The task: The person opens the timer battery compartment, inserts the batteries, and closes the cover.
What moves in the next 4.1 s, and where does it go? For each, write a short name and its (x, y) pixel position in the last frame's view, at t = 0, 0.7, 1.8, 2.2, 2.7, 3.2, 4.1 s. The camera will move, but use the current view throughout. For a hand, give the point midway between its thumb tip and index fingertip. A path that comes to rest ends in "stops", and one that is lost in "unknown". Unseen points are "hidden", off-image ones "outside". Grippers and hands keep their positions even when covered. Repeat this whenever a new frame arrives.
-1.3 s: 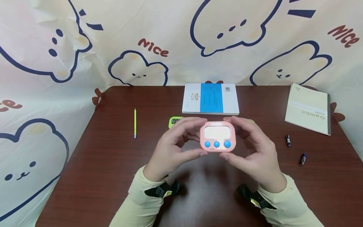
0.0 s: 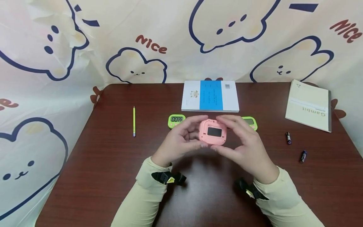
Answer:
pink timer: (213, 132) (212, 127) (209, 139) (213, 130) (210, 127) (216, 129) (212, 138)
pink battery cover: (212, 141) (213, 135) (215, 134) (214, 121) (210, 119) (216, 120) (211, 129)
left hand: (205, 132) (197, 124) (209, 138) (205, 132) (204, 127) (209, 129) (206, 131)
right hand: (211, 135) (218, 129) (206, 139) (220, 129) (219, 133) (218, 125) (209, 131)

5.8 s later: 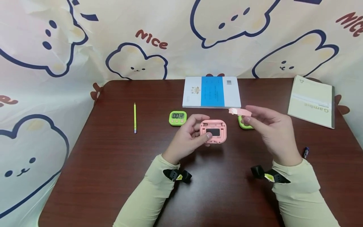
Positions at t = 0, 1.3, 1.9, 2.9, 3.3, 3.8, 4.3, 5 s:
pink battery cover: (240, 112) (238, 142) stops
black battery: (290, 134) (290, 134) hidden (287, 134) (275, 131) (251, 130) (217, 128) (218, 129)
left hand: (206, 127) (208, 129) (207, 129) (208, 130) (208, 131) (210, 131) stops
right hand: (242, 112) (240, 142) (266, 132) (284, 134) (273, 132) (251, 129) (220, 127) (222, 127)

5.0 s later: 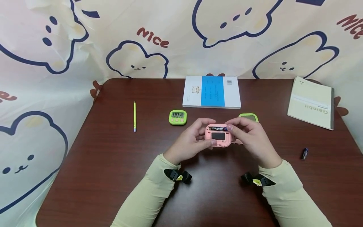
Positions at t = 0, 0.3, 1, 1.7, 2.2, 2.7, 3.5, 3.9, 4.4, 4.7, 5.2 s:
pink battery cover: (238, 142) (238, 142) (238, 142) (238, 140) (235, 127) (227, 125) (219, 123) stops
right hand: (223, 126) (221, 127) (235, 126) (238, 142) (235, 129) (229, 127) (217, 133) stops

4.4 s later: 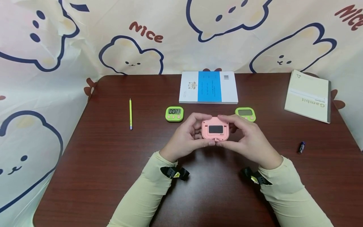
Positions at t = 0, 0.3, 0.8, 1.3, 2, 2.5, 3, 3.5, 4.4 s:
pink timer: (216, 129) (215, 128) (215, 128) (219, 127) (217, 121) (216, 121) (216, 120) (213, 118) (208, 112)
left hand: (209, 130) (209, 128) (209, 128) (210, 130) (205, 127) (205, 126) (205, 121) (203, 119) (199, 113)
right hand: (215, 131) (215, 129) (215, 130) (217, 127) (214, 127) (218, 123) (218, 123) (215, 120) (208, 113)

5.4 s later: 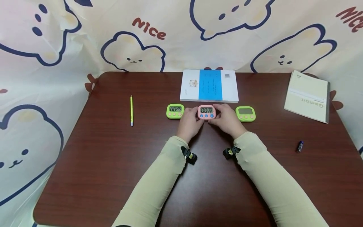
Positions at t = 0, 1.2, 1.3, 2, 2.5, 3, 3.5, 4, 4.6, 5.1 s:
green timer with blank display: (246, 113) (246, 113) (248, 115) (246, 112) (236, 107) (227, 113) (224, 112) (224, 114) (221, 115) (221, 117)
left hand: (198, 113) (234, 117) (235, 117) (232, 115) (221, 110) (211, 116) (211, 117) (210, 119) (208, 119) (205, 121)
right hand: (208, 113) (250, 111) (250, 113) (246, 111) (235, 109) (228, 117) (228, 117) (226, 118) (225, 120) (225, 122)

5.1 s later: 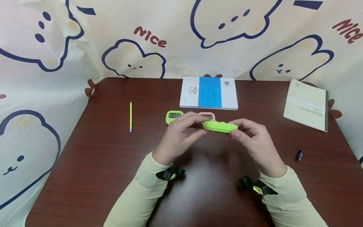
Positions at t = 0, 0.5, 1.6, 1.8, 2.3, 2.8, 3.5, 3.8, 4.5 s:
green timer with blank display: (220, 127) (218, 119) (217, 125) (217, 123) (213, 134) (213, 138) (216, 133) (212, 126) (209, 124)
green battery cover: hidden (219, 114) (217, 115) (218, 114) (213, 125) (213, 127) (224, 120) (234, 116) (236, 125)
left hand: (205, 127) (203, 125) (207, 125) (208, 124) (207, 125) (206, 127) (212, 125) (209, 126) (206, 123)
right hand: (225, 129) (224, 124) (219, 127) (220, 124) (214, 126) (213, 128) (227, 120) (239, 114) (237, 126)

